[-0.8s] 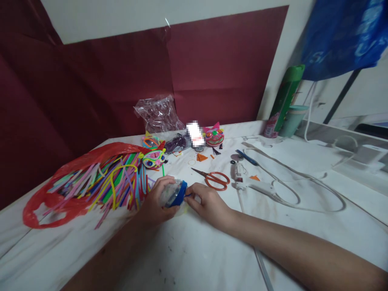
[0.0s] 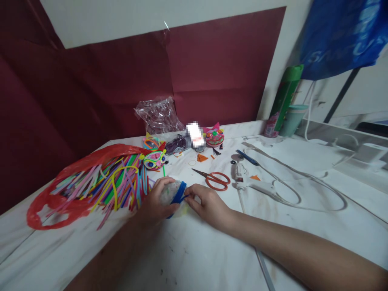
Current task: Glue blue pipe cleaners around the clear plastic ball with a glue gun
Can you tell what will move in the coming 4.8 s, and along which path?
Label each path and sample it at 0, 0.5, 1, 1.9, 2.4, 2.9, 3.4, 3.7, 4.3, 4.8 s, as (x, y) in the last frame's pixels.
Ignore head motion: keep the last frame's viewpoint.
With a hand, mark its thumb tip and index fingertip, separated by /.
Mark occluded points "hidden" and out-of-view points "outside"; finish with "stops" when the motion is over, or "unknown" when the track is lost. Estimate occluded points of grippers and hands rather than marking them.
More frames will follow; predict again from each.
white hot glue gun: (244, 179) (244, 179) (244, 179) (244, 167) (213, 200) (212, 209) (210, 208) (209, 203) (211, 200) (211, 200)
left hand: (177, 203)/(173, 182) (176, 201)/(171, 180) (172, 200)/(169, 177) (170, 195)/(166, 176) (173, 201)/(169, 179) (174, 204)/(173, 180) stops
right hand: (188, 199)/(184, 199) (191, 191)/(188, 190) (243, 164)/(242, 164) (250, 177)/(245, 175) (221, 212)/(219, 210) (218, 220)/(220, 221) (217, 218)/(221, 220) (217, 215)/(224, 217) stops

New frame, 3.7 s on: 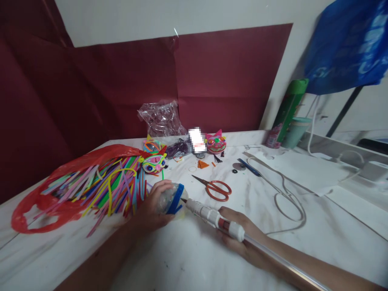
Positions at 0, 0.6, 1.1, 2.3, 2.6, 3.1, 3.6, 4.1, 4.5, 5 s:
right hand: (219, 230)/(227, 233) (220, 227)/(226, 232) (219, 227)/(225, 231) (219, 227)/(225, 230) (218, 230)/(225, 233) (218, 231)/(226, 235) (219, 234)/(230, 238) stops

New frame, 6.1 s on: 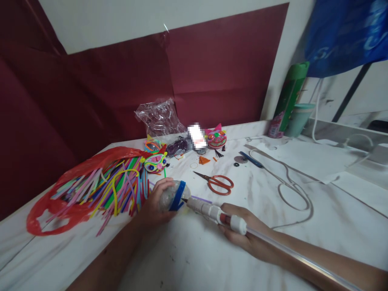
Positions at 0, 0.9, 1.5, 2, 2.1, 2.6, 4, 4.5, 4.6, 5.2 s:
clear plastic ball with blue pipe cleaner band: (175, 196) (175, 198) (176, 200) (174, 201) (175, 200) (175, 199) (176, 199) (175, 200) (173, 200) (164, 192)
white hot glue gun: (215, 214) (222, 191) (244, 180) (244, 184) stops
left hand: (177, 212)/(174, 186) (177, 211)/(175, 187) (176, 211)/(175, 187) (173, 213)/(175, 188) (173, 212)/(174, 188) (175, 209)/(174, 188) (175, 205)/(175, 189) (174, 204)/(172, 188) (172, 202)/(169, 185) (150, 185)/(153, 179)
right hand: (221, 225)/(231, 230) (227, 199)/(230, 205) (254, 188)/(252, 188) (194, 208)/(192, 190) (186, 208)/(186, 189) (183, 206)/(185, 190) (185, 203)/(187, 191) (188, 195)/(190, 188) (196, 187)/(195, 185) (198, 190)/(196, 191)

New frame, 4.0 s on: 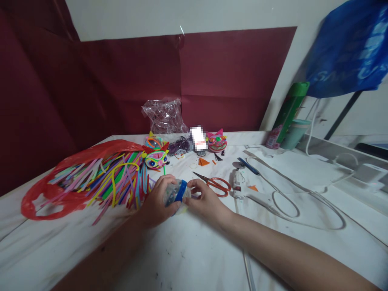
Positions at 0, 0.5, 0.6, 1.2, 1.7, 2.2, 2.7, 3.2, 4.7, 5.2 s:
clear plastic ball with blue pipe cleaner band: (177, 195) (176, 195) (174, 195) (165, 187) (166, 190) (175, 196) (179, 196) (180, 198) (180, 199) (177, 255)
left hand: (175, 200)/(176, 185) (175, 199)/(174, 184) (173, 197)/(171, 181) (153, 178)/(155, 173) (155, 179)/(158, 175) (172, 194)/(167, 181) (179, 203)/(175, 187) (174, 200)/(177, 186) (180, 208)/(174, 185) (168, 288)/(193, 233)
right hand: (185, 200)/(187, 189) (189, 191)/(191, 185) (197, 185)/(197, 183) (198, 188)/(196, 189) (192, 196)/(191, 197) (182, 206)/(185, 186) (184, 205)/(187, 190) (188, 203)/(188, 190) (194, 196)/(194, 197) (180, 181)/(182, 181)

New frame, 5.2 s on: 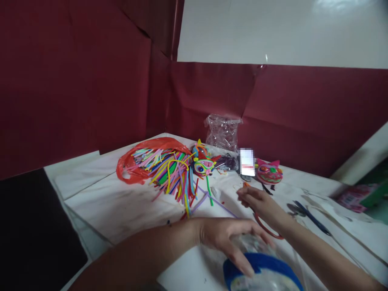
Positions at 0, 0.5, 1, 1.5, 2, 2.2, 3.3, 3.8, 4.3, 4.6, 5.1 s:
clear plastic ball with blue pipe cleaner band: (258, 267) (233, 253) (229, 244) (228, 243) (235, 237) (234, 230) (238, 223) (249, 237) (242, 222) (236, 210) (229, 203)
white hot glue gun: (300, 234) (300, 234) (300, 234) (300, 234) (300, 234) (300, 234) (300, 234) (300, 234) (338, 217) (323, 222) (285, 238)
single blue pipe cleaner: hidden hidden hidden hidden (249, 134) (284, 148) (243, 190) stops
left hand: outside/(274, 255) (220, 278)/(258, 265) (218, 269)/(252, 258) (224, 265)/(248, 250) (234, 247)/(241, 218) (235, 237)/(237, 209) (239, 231)/(241, 205) (246, 260)/(255, 222) (241, 238)/(244, 206) (237, 220)/(230, 192) (233, 208)/(226, 186)
right hand: (239, 195)/(238, 196) (174, 190)/(175, 196) (172, 189)/(172, 194) (173, 184)/(172, 188) (260, 125)/(260, 126) (297, 151)/(305, 145) (321, 219)/(310, 216) (315, 250)/(312, 250) (329, 221)/(320, 219) (312, 220)/(297, 223) (297, 257)/(283, 256)

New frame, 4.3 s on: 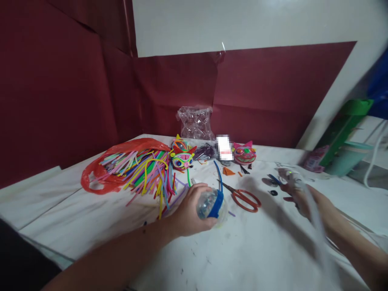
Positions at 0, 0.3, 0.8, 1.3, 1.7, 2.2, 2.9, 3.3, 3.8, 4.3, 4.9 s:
clear plastic ball with blue pipe cleaner band: (212, 207) (208, 197) (202, 192) stops
white hot glue gun: (295, 182) (282, 189) (250, 212) (249, 212) (250, 211) (250, 213) (253, 206) (253, 208) (253, 209) (254, 206) (252, 212)
left hand: (213, 223)/(213, 192) (209, 206)/(202, 181) (205, 195)/(199, 176) (206, 198)/(199, 177) stops
right hand: (287, 187)/(282, 187) (272, 190)/(263, 196) (256, 227)/(247, 229) (256, 228)/(252, 232) (258, 226)/(256, 231) (258, 228)/(260, 236) (261, 221)/(262, 231) (261, 222)/(259, 230) (262, 224)/(259, 233) (262, 221)/(261, 231) (259, 227)/(259, 236)

